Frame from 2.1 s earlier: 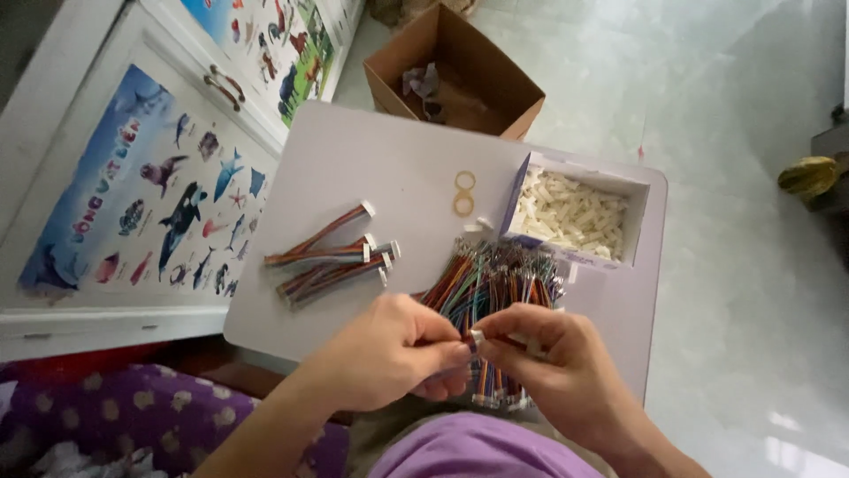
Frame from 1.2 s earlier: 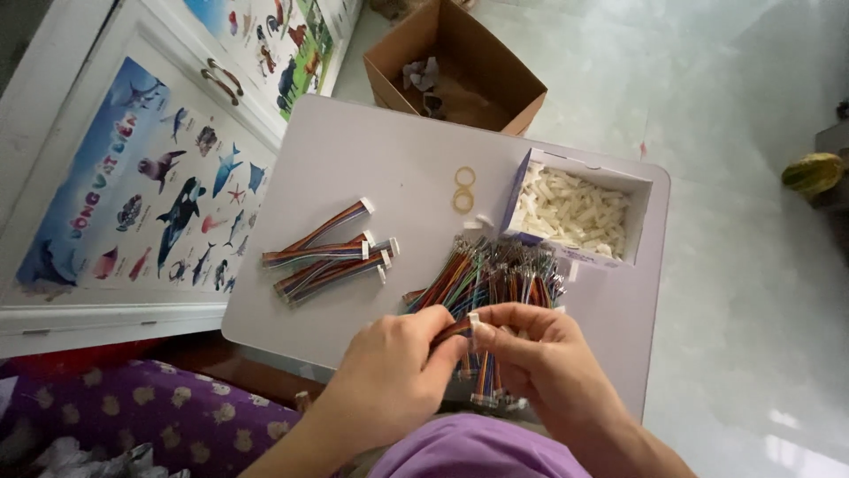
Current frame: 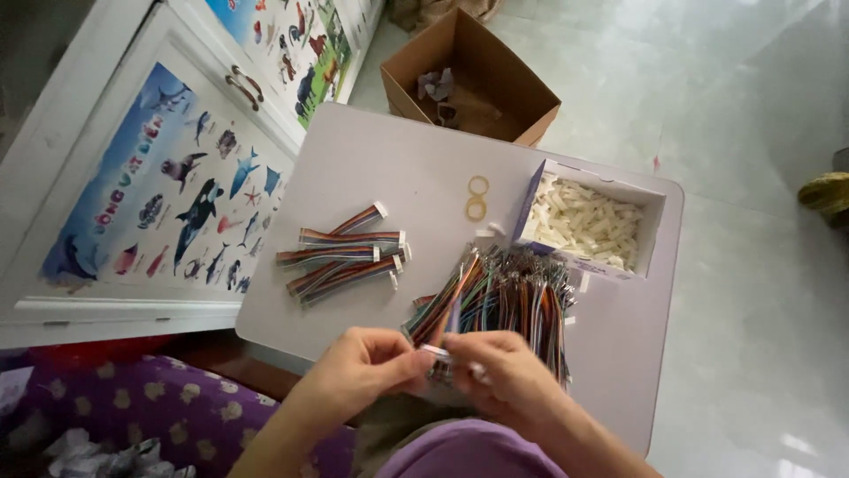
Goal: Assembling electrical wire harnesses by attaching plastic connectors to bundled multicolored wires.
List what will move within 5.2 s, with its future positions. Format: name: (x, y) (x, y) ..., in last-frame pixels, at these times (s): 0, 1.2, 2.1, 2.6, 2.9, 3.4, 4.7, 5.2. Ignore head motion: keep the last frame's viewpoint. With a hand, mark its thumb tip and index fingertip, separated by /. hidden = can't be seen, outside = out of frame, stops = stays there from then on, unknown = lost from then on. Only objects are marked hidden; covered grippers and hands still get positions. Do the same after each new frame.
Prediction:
multicolored ribbon cable: (451, 321) (432, 334) (445, 294) (447, 318) (461, 301) (450, 328) (480, 338) (490, 312)
left hand: (422, 353)/(426, 366) (404, 263)/(423, 264) (476, 338)/(490, 346) (432, 261)/(446, 258) (491, 356)/(503, 361) (419, 259)/(446, 263) (478, 265)/(493, 268) (501, 343)/(514, 346)
right hand: (456, 339)/(451, 363) (471, 408)/(469, 419) (480, 383)/(482, 405) (484, 394)/(480, 408) (492, 376)/(482, 392) (491, 405)/(483, 417) (505, 394)/(499, 410) (515, 374)/(506, 385)

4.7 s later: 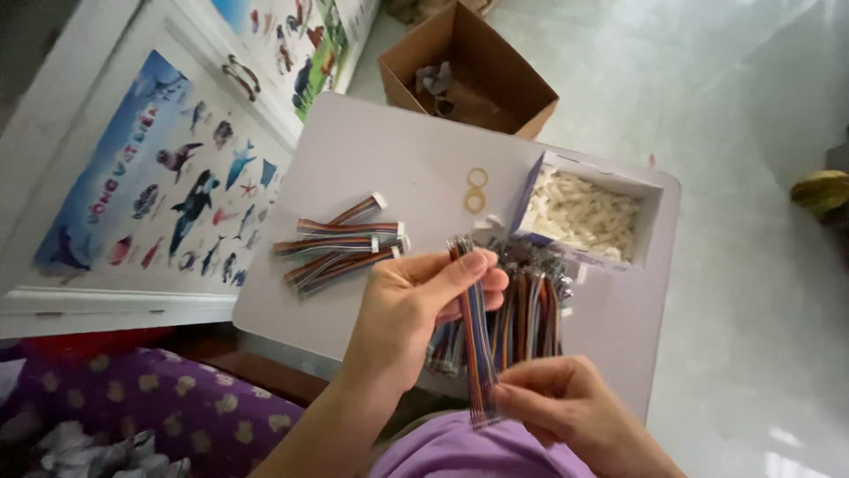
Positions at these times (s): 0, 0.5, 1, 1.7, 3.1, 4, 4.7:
multicolored ribbon cable: (475, 332) (485, 307) (475, 334) (488, 390) (479, 394) (440, 374) (436, 404)
small white plastic connector: hidden hidden hidden hidden hidden (526, 337) (487, 356)
handful of white plastic connectors: hidden hidden hidden (578, 347) (568, 345) (544, 361) (534, 393)
left hand: (474, 259)/(489, 263) (496, 337)/(509, 340) (473, 276)/(490, 281) (516, 339)/(530, 351) (510, 348)/(519, 361) (474, 320)/(488, 331) (486, 372)/(498, 381)
right hand: (499, 389)/(493, 405) (509, 369)/(500, 380) (498, 396)/(496, 407) (552, 287)/(507, 308) (536, 298)/(499, 327) (530, 303)/(489, 297) (505, 359)/(483, 347)

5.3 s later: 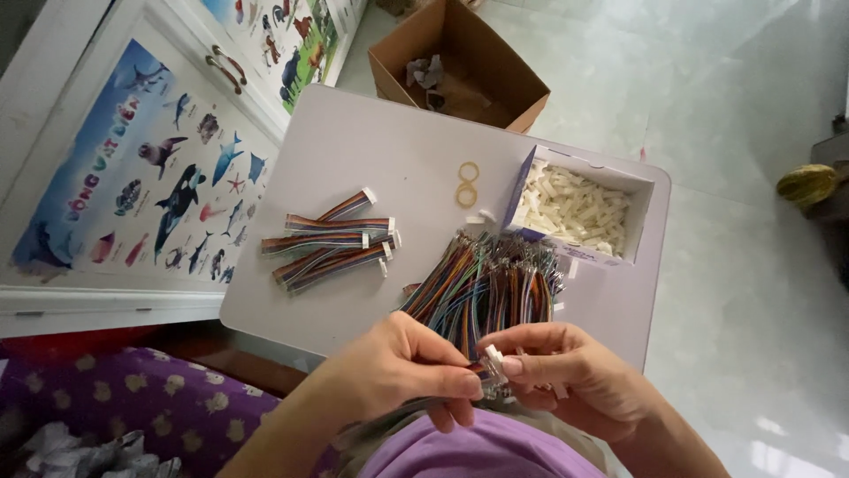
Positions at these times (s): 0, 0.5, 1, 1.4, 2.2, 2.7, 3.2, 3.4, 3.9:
multicolored ribbon cable: (418, 402) (413, 394) (407, 395) (407, 389) (408, 395) (417, 362) (430, 350) (433, 347) (352, 242)
small white plastic connector: (495, 360) (495, 362) (490, 363) (490, 358) (485, 356) (479, 345) (479, 327) (477, 321) (388, 225)
handful of white plastic connectors: (553, 389) (559, 388) hidden hidden (536, 356) hidden hidden hidden hidden
left hand: (475, 379)/(475, 395) (475, 375)/(469, 390) (472, 376)/(468, 390) (475, 375)/(473, 384) (468, 362)/(473, 380) (463, 361)/(461, 379) (467, 344)/(455, 358) (468, 339)/(451, 344) (387, 244)/(371, 212)
right hand: (512, 360)/(490, 347) (509, 358)/(490, 347) (506, 360)/(486, 350) (503, 356)/(489, 345) (494, 362)/(486, 353) (485, 349)/(479, 344) (487, 332)/(479, 325) (483, 327)/(475, 319) (520, 294)/(505, 305)

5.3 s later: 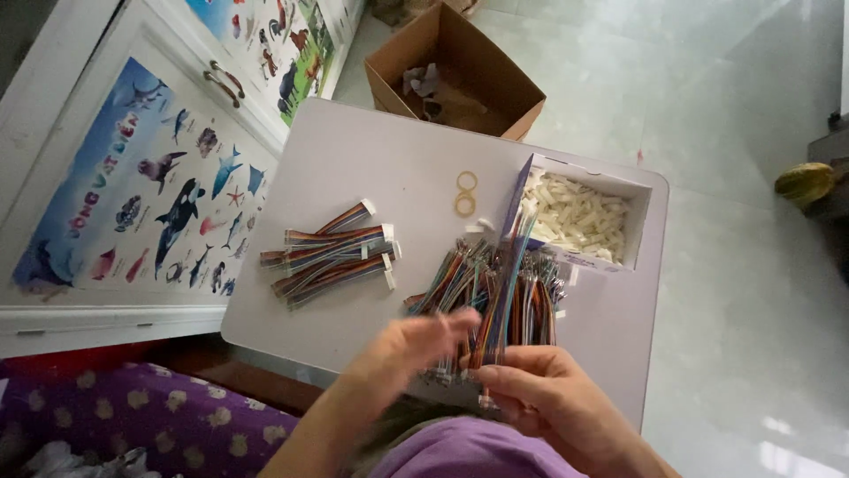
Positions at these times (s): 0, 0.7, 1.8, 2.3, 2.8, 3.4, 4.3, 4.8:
multicolored ribbon cable: (501, 305) (455, 316) (473, 400) (451, 407) (443, 395) (431, 422) (416, 414) (416, 408)
handful of white plastic connectors: hidden hidden hidden hidden hidden (536, 401) (551, 402) (542, 365)
left hand: (469, 309)/(486, 340) (454, 276)/(472, 281) (506, 357)/(517, 364) (493, 353)/(502, 371) (482, 341)/(493, 354) (485, 388)/(493, 397) (481, 389)/(476, 403) (481, 381)/(480, 390)
right hand: (489, 371)/(478, 379) (478, 398)/(474, 409) (527, 308)/(494, 332) (535, 313)/(486, 329) (526, 302)/(489, 324) (507, 365)/(487, 358) (513, 372)/(492, 359) (493, 363)/(487, 357)

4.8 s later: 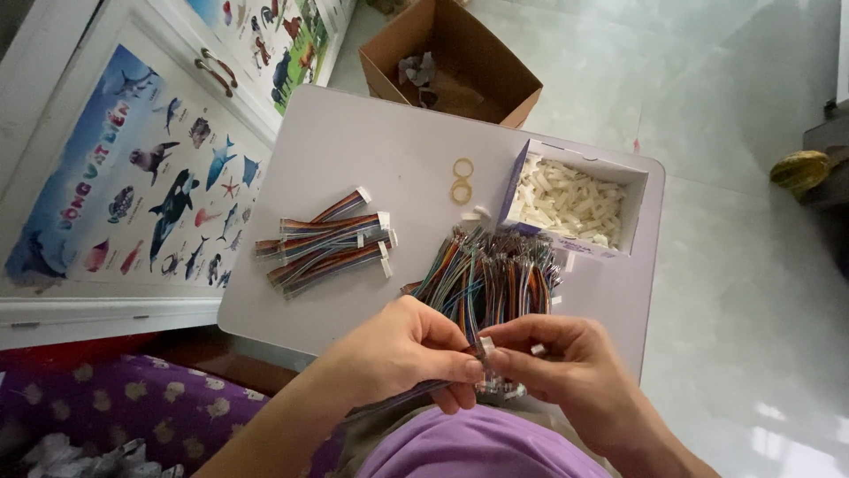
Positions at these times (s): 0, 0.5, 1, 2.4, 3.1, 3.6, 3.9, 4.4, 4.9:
multicolored ribbon cable: (411, 393) (410, 390) (423, 362) (392, 347) (339, 239) stops
multicolored ribbon cable: hidden hidden hidden hidden (499, 322) (490, 318) (469, 291) (465, 368) (463, 380)
small white plastic connector: (487, 352) (483, 364) (477, 355) (481, 334) (393, 219) stops
left hand: (477, 366)/(476, 375) (471, 370)/(470, 381) (465, 370)/(464, 384) (468, 360)/(460, 349) (489, 397)/(481, 392) (466, 350)/(478, 349) (491, 352)/(510, 349) (498, 316)/(509, 321) (501, 333)/(509, 347)
right hand: (490, 348)/(484, 343) (492, 369)/(481, 353) (483, 358)/(478, 351) (494, 336)/(480, 328) (524, 341)/(512, 360) (510, 372)/(502, 389) (491, 378)/(484, 386) (541, 315)/(508, 340) (524, 302)/(491, 316)

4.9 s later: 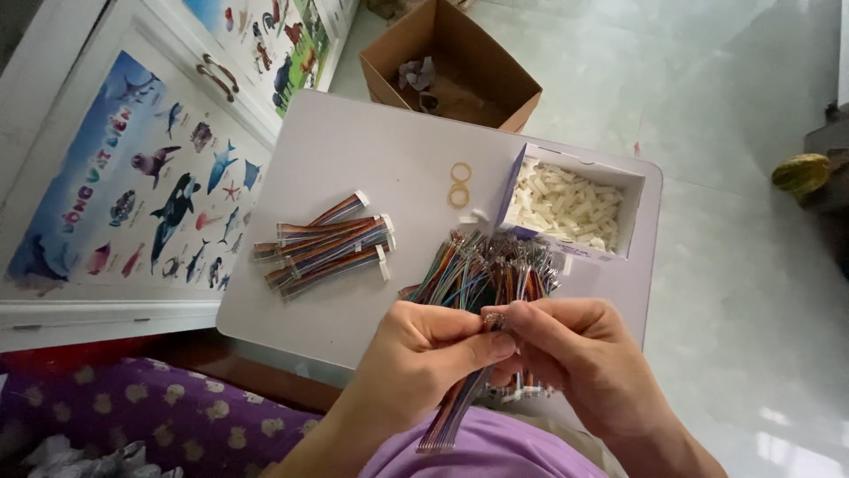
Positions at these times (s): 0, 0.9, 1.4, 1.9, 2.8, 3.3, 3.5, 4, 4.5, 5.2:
multicolored ribbon cable: (462, 385) (456, 389) (439, 398) (430, 403) (415, 411) (413, 404) (409, 403) (410, 401) (407, 403) (420, 373)
small white plastic connector: hidden hidden (526, 338) (499, 336) (495, 367) (492, 366) (492, 365) (492, 363) (484, 363) (477, 358)
handful of white plastic connectors: hidden hidden (541, 361) (531, 365) (530, 381) (529, 390) hidden hidden hidden hidden
left hand: (499, 338)/(507, 352) (491, 327)/(510, 344) (479, 354)/(491, 370) (474, 361)/(482, 375) (471, 387)/(473, 400) (477, 380)/(474, 396) (474, 375)/(473, 392) (474, 376)/(474, 390) (469, 377)/(471, 387) (464, 371)/(462, 389)
right hand: (522, 307)/(490, 321) (514, 308)/(485, 320) (534, 333)/(486, 316) (508, 336)/(495, 316) (506, 362)/(488, 361) (509, 362)/(486, 357) (508, 359)/(487, 352) (507, 357)/(484, 352) (496, 358)/(482, 357) (487, 365)/(480, 362)

